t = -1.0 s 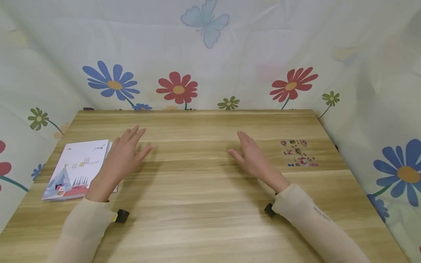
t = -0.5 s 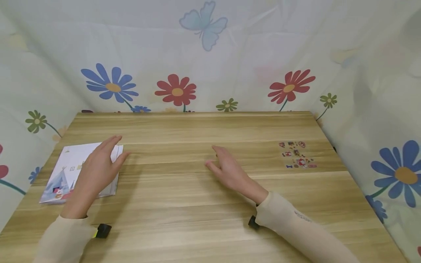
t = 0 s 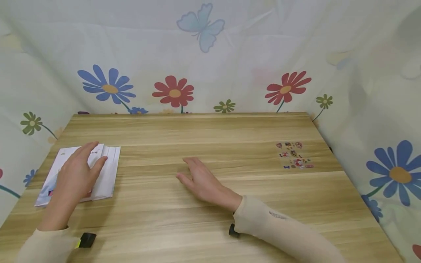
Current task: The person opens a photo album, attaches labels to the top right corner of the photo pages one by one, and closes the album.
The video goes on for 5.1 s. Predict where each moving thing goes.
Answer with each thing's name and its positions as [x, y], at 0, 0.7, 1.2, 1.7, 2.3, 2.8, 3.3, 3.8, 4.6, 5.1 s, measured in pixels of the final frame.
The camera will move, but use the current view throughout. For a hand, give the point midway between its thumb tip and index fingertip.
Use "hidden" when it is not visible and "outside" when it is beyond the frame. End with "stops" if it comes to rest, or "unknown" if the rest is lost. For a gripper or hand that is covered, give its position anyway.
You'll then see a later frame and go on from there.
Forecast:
white photo album: [80, 175] [81, 174] [80, 174] [94, 175] [111, 176] [123, 175] [132, 173] [145, 171] [171, 169] [183, 171]
left hand: [101, 149] [57, 160] [52, 165] unknown
right hand: [177, 165] [142, 167] [127, 168] [119, 174] [131, 169] [137, 170] [145, 165] [157, 160] [181, 159] [193, 160]

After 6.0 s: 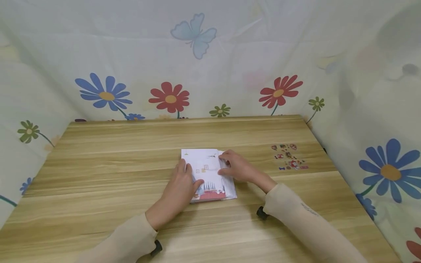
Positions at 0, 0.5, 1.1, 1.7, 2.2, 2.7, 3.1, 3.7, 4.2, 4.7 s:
white photo album: [207, 175] [216, 174] [218, 174] [218, 174] [218, 174] [217, 172] [217, 172] [213, 174] [205, 175] [198, 176]
left hand: [192, 172] [202, 172] [204, 173] [219, 181] [219, 184] [222, 180] [214, 176] [191, 170] [173, 174] [158, 180]
right hand: [214, 163] [223, 163] [225, 163] [226, 156] [225, 152] [221, 152] [218, 152] stops

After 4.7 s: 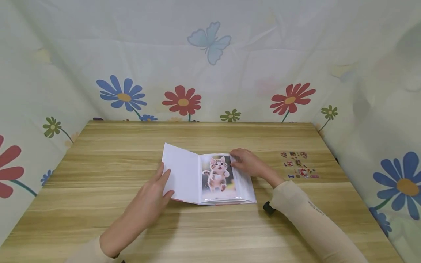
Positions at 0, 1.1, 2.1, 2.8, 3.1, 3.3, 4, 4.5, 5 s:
clear sticker sheet: [299, 165] [299, 165] [299, 165] [299, 165] [299, 165] [299, 165] [298, 165] [295, 166] [285, 173]
left hand: [168, 179] [172, 191] [179, 186] [211, 172] [224, 170] [232, 169] [256, 169] [260, 172] [258, 175]
right hand: [225, 158] [226, 158] [231, 156] [254, 156] [269, 156] [278, 156] [292, 161] [289, 166] [279, 172]

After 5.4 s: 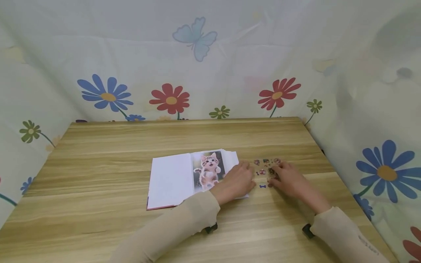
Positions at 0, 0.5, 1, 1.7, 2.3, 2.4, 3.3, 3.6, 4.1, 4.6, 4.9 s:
right hand: [264, 172] [261, 175] [250, 165] stops

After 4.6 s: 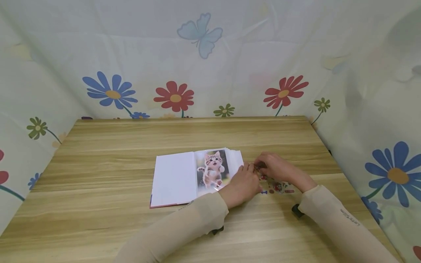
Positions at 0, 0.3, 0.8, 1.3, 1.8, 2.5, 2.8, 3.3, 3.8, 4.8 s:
small cartoon sticker: [256, 166] [256, 166] [256, 166] [260, 163] [263, 165] [257, 156] [246, 153] [228, 151] [223, 153] [220, 154]
left hand: [254, 179] [253, 180] [253, 182] [253, 180] [252, 179] [232, 166] [220, 167] [213, 171] stops
right hand: [251, 167] [252, 168] [252, 166] [257, 161] [258, 162] [252, 153] [241, 150] [223, 148] [218, 149] [215, 151]

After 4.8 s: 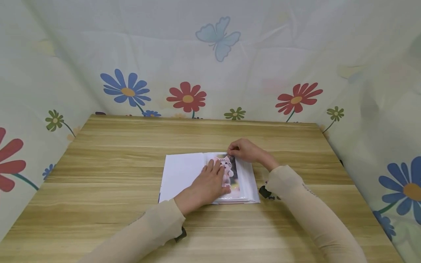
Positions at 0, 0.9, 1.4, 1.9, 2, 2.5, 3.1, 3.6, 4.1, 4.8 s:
right hand: [225, 153] [224, 153] [228, 144] [224, 163] [223, 165] [223, 163] [224, 156] [227, 155] [223, 166] [223, 161]

